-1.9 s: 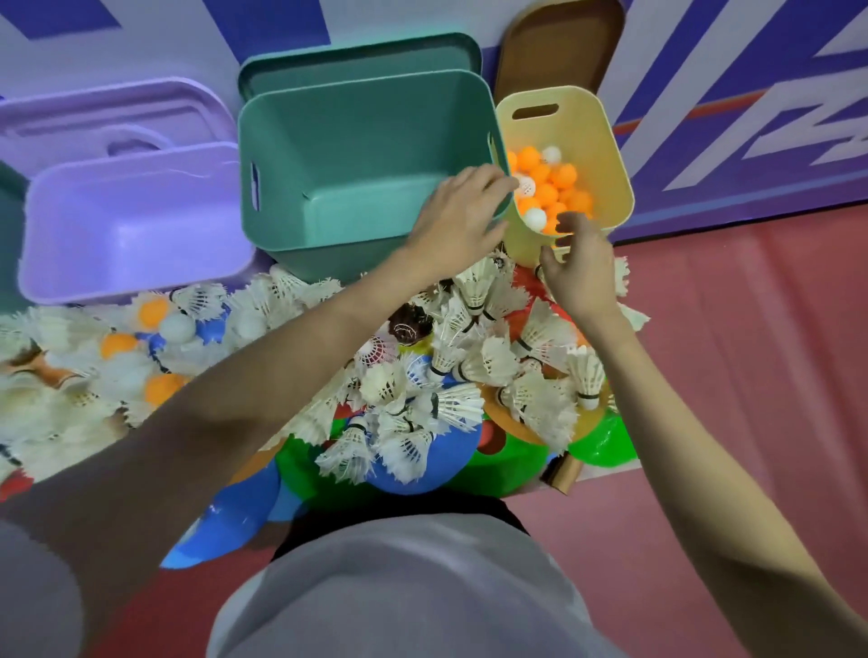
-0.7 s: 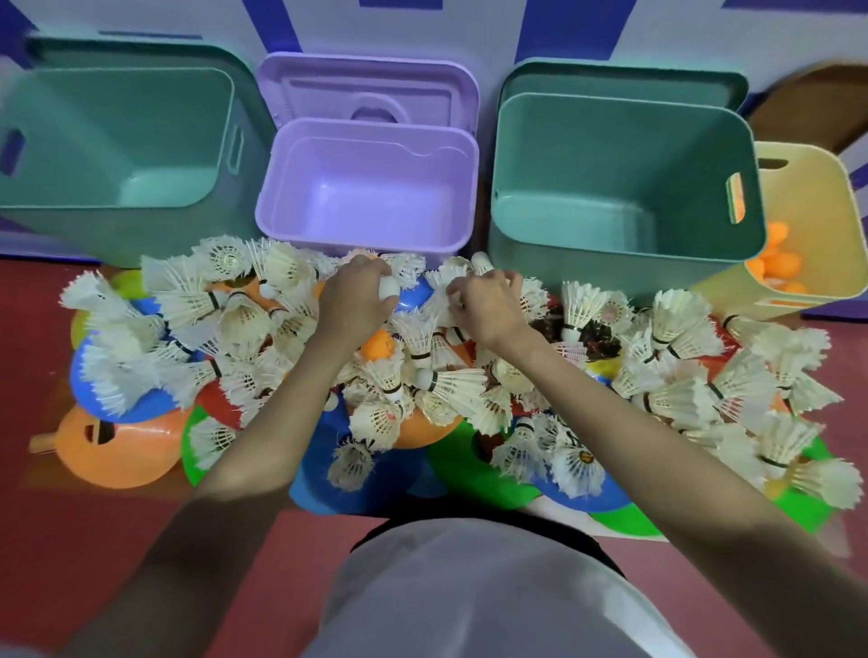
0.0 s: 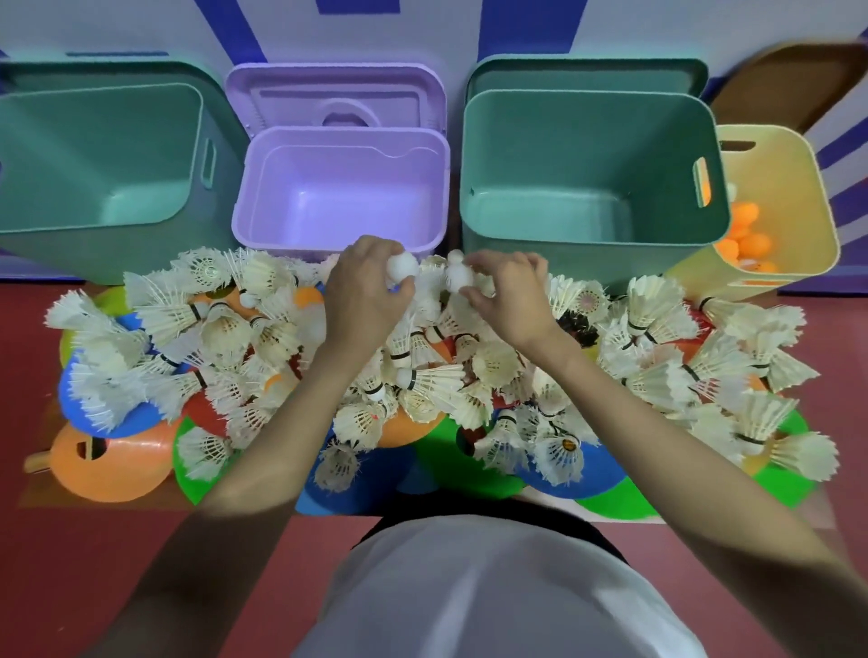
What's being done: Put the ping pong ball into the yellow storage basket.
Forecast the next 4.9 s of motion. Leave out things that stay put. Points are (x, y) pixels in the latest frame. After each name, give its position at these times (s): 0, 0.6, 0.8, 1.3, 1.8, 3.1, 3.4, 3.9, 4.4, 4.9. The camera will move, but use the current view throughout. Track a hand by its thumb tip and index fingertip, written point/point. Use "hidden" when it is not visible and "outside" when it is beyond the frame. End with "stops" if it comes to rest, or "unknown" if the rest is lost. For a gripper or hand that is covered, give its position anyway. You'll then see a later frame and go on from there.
white ping pong ball: (401, 267) (719, 236) (780, 213) hidden hidden hidden hidden hidden hidden hidden
white ping pong ball: (458, 277) (782, 270) (827, 232) hidden hidden hidden hidden hidden hidden hidden
white ping pong ball: (340, 324) (340, 324) (340, 324) (340, 324) hidden (317, 306) (442, 290) (776, 245) (776, 204) hidden
orange ping pong ball: (359, 346) (359, 346) (359, 346) (359, 346) (359, 346) (402, 305) (560, 310) (814, 283) hidden hidden
left hand: (408, 278)/(399, 255) (717, 252)/(719, 227) (782, 222)/(781, 195) (629, 262)/(635, 242) (344, 310)/(344, 288) (325, 309)/(308, 292) (453, 299)/(438, 280) (774, 255)/(773, 233) (723, 225)/(729, 211) (462, 300)/(467, 284)
right hand: (464, 284)/(467, 258) (778, 280)/(790, 268) (824, 238)/(834, 226) (685, 304)/(689, 280) (430, 344)/(425, 317) (400, 317)/(397, 287) (559, 322)/(562, 294) (821, 289)/(830, 267) (766, 271)/(767, 253) (561, 315)/(555, 296)

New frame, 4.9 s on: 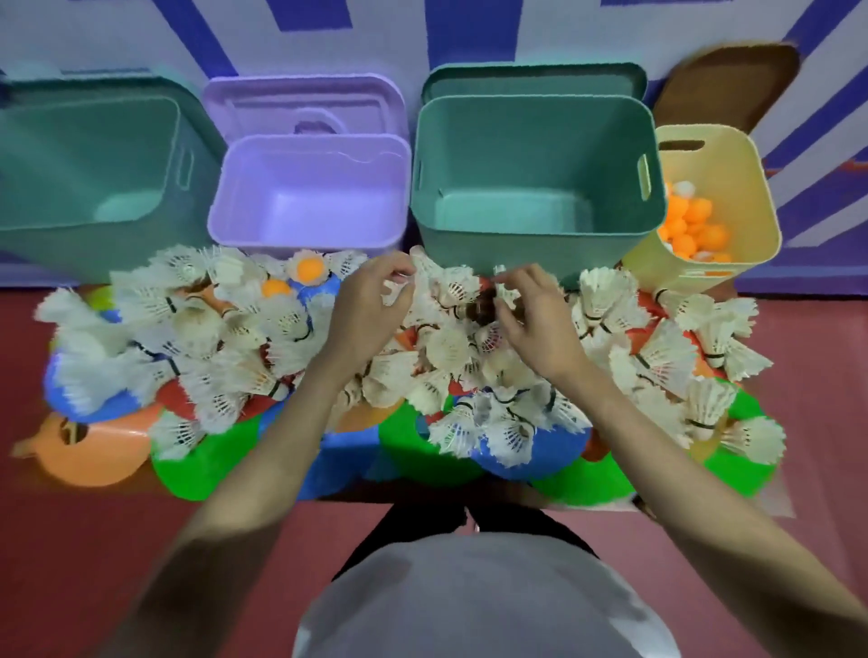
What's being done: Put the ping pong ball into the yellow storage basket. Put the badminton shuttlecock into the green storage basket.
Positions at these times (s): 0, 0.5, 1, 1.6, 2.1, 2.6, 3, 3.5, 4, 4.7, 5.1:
orange ping pong ball: (311, 270) (311, 270) (300, 273) (300, 273) (437, 266) (744, 252) hidden hidden hidden hidden hidden
orange ping pong ball: (277, 289) (277, 289) (276, 289) (280, 289) (362, 272) (649, 251) hidden hidden hidden hidden hidden
orange ping pong ball: hidden hidden (238, 371) (238, 371) (238, 371) hidden hidden hidden hidden (294, 352) (376, 335)
stack of white shuttlecocks: hidden hidden hidden hidden hidden hidden hidden hidden (234, 373) (282, 348) (364, 335)
left hand: (405, 286)/(411, 271) (232, 314)/(235, 299) (250, 280)/(259, 285) (256, 281)/(268, 280) (356, 283)/(354, 258) (648, 264)/(651, 233) (676, 217)/(691, 190) (424, 305)/(429, 287) (245, 384)/(220, 369) (292, 373)/(284, 369) (378, 364)/(368, 319)
right hand: (498, 299)/(494, 282) (311, 297)/(301, 273) (300, 271)/(304, 272) (313, 268)/(306, 269) (431, 273)/(444, 252) (743, 251)/(759, 235) (717, 248)/(724, 234) (503, 325)/(496, 306) (350, 367)/(339, 350) (313, 331)/(312, 323) (404, 334)/(401, 313)

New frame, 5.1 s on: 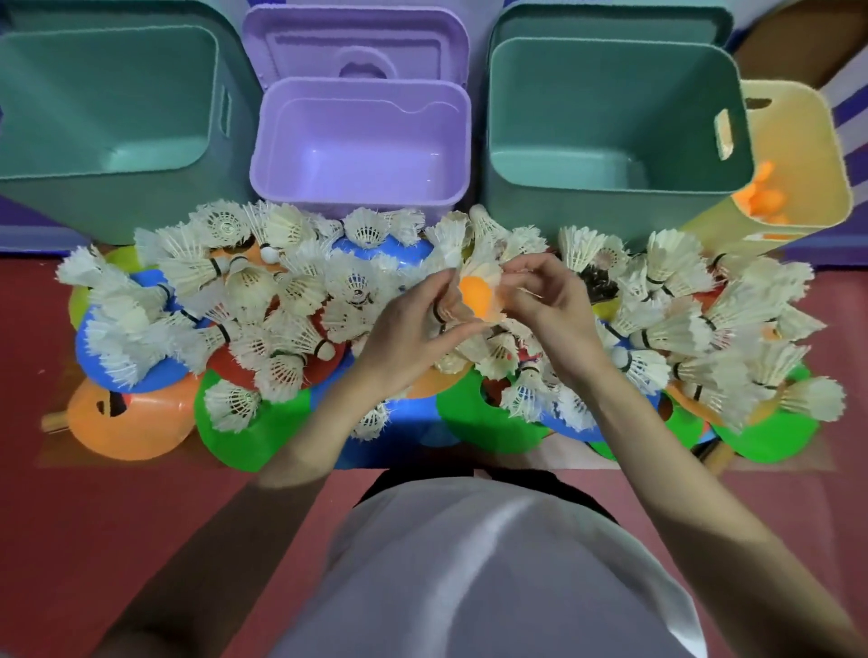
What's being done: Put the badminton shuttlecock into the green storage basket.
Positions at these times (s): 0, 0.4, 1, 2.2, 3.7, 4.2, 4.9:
orange ping pong ball: (475, 296) (600, 301) (811, 205) hidden hidden hidden hidden
stack of white shuttlecocks: (465, 296) (580, 303) (667, 264) (619, 286) (535, 293) (552, 306) (548, 317)
white shuttlecock: (579, 250) (579, 250) (579, 250) (607, 237) hidden hidden hidden
white shuttlecock: hidden hidden (644, 246) (644, 246) (616, 228) (580, 290) hidden
left hand: (485, 325)/(465, 279) (581, 330)/(586, 269) (679, 289)/(657, 253) (640, 306)/(612, 273) (560, 325)/(516, 274) (579, 338)/(541, 281) (559, 349)/(536, 302)
right hand: (504, 295)/(502, 273) (600, 318)/(605, 292) (820, 205)/(822, 213) (725, 255)/(712, 253) (639, 239)/(630, 237) (610, 300)/(599, 291) (588, 353)/(592, 357)

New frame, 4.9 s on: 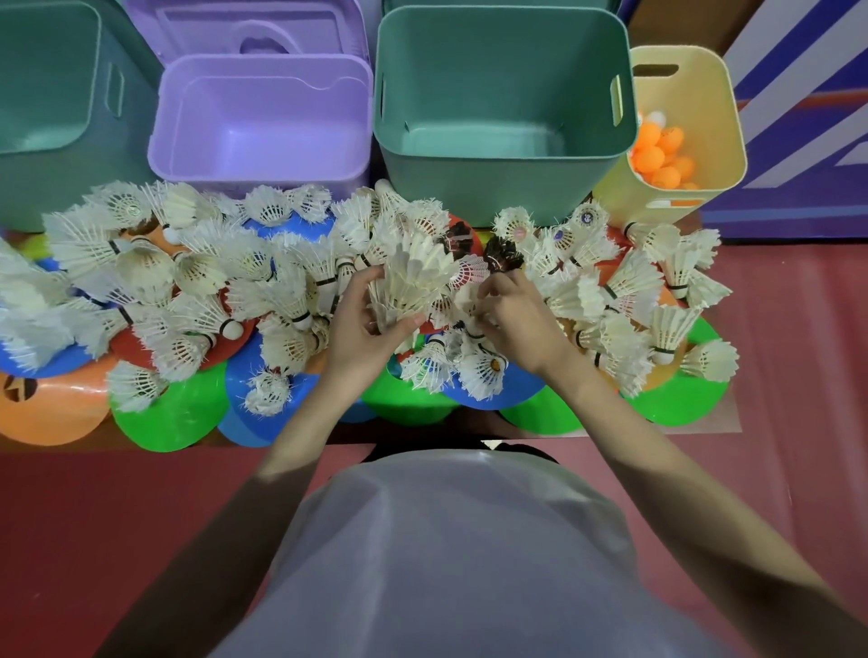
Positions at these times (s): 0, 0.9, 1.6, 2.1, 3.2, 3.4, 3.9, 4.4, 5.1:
stack of white shuttlecocks: (411, 282) (378, 291) (316, 298) (374, 241) (480, 139) (474, 167) (470, 194) (473, 175) hidden
white shuttlecock: (471, 307) (396, 266) hidden hidden hidden hidden hidden hidden hidden
white shuttlecock: hidden hidden (412, 283) (458, 176) hidden hidden hidden hidden hidden
left hand: (426, 314)/(396, 268) (400, 325)/(367, 278) (338, 332)/(296, 291) (376, 278)/(345, 223) (455, 163)/(455, 124) (448, 185)/(452, 153) (441, 200)/(453, 184) (459, 138)/(457, 126) (482, 266)/(492, 250)
right hand: (479, 322)/(484, 325) (412, 272)/(407, 256) (428, 303)/(424, 301) (488, 191)/(488, 197) (529, 142)/(522, 124) (518, 166)/(511, 149) (522, 188)/(509, 174) (507, 137)/(507, 126) (562, 308)/(585, 304)

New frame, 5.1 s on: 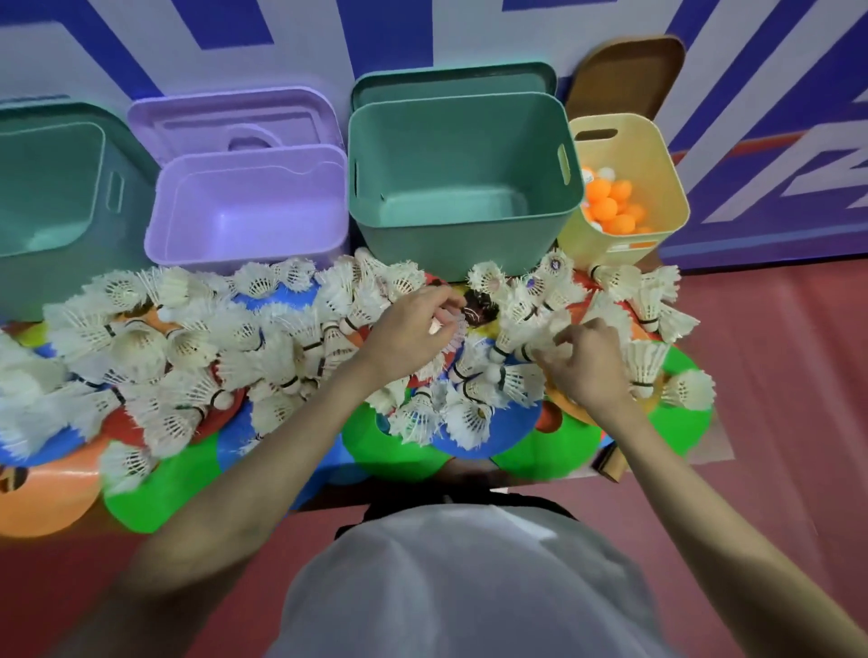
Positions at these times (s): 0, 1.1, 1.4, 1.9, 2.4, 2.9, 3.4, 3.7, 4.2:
stack of white shuttlecocks: (545, 339) (459, 361) (453, 369) (444, 366) (503, 381) (506, 368) (502, 363) (509, 363) (540, 332)
white shuttlecock: hidden hidden hidden hidden hidden (588, 379) (595, 373) (573, 342) (563, 320)
left hand: (455, 320)/(464, 305) (464, 382)/(454, 349) (454, 394)/(444, 358) (445, 390)/(435, 352) (499, 412)/(495, 355) (511, 398)/(503, 346) (509, 397)/(495, 342) (514, 393)/(506, 340) (540, 368)/(521, 322)
right hand: (537, 352)/(559, 346) (554, 365)/(548, 344) (531, 392)/(527, 352) (514, 398)/(531, 365) (518, 398)/(536, 326) (589, 362)/(593, 348) (598, 367)/(597, 372) (596, 345)/(586, 346) (594, 327)/(580, 321)

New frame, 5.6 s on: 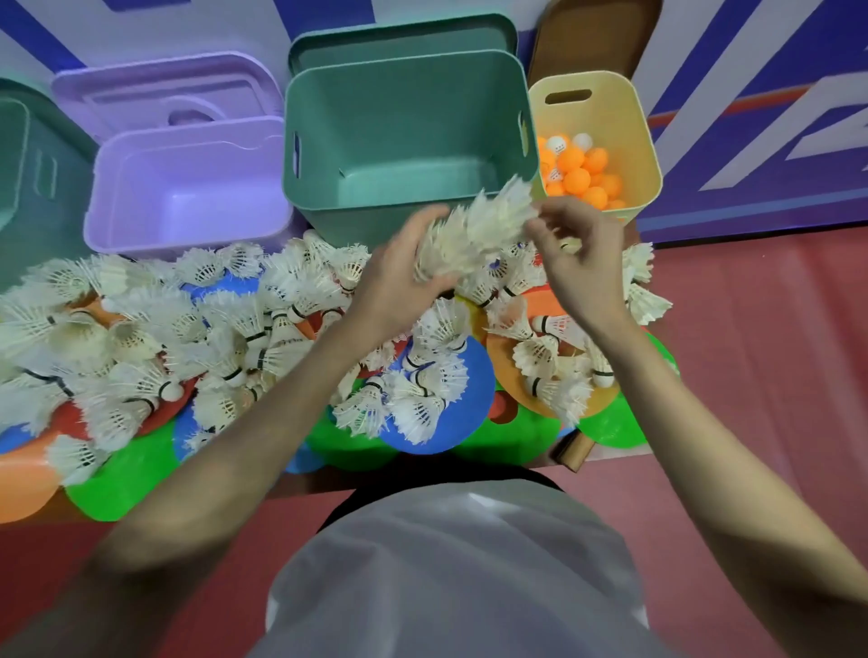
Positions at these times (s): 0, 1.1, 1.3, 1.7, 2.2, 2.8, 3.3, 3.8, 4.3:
stack of white shuttlecocks: (475, 231) (478, 164) (469, 178) (464, 201) (464, 212) (463, 201) (463, 201) hidden hidden
left hand: (458, 283)/(446, 212) (466, 211)/(472, 186) (461, 222)/(470, 198) (449, 227)/(458, 204) (438, 213)/(449, 208) (428, 187)/(436, 184) (423, 191)/(442, 176) (476, 292)/(490, 271) (483, 298)/(494, 277)
right hand: (533, 220)/(524, 211) (499, 143)/(499, 130) (497, 150)/(491, 133) (498, 159)/(493, 157) (488, 174)/(487, 176) (472, 176)/(476, 179) (590, 236)/(579, 227) (605, 285)/(608, 264) (599, 245)/(591, 252)

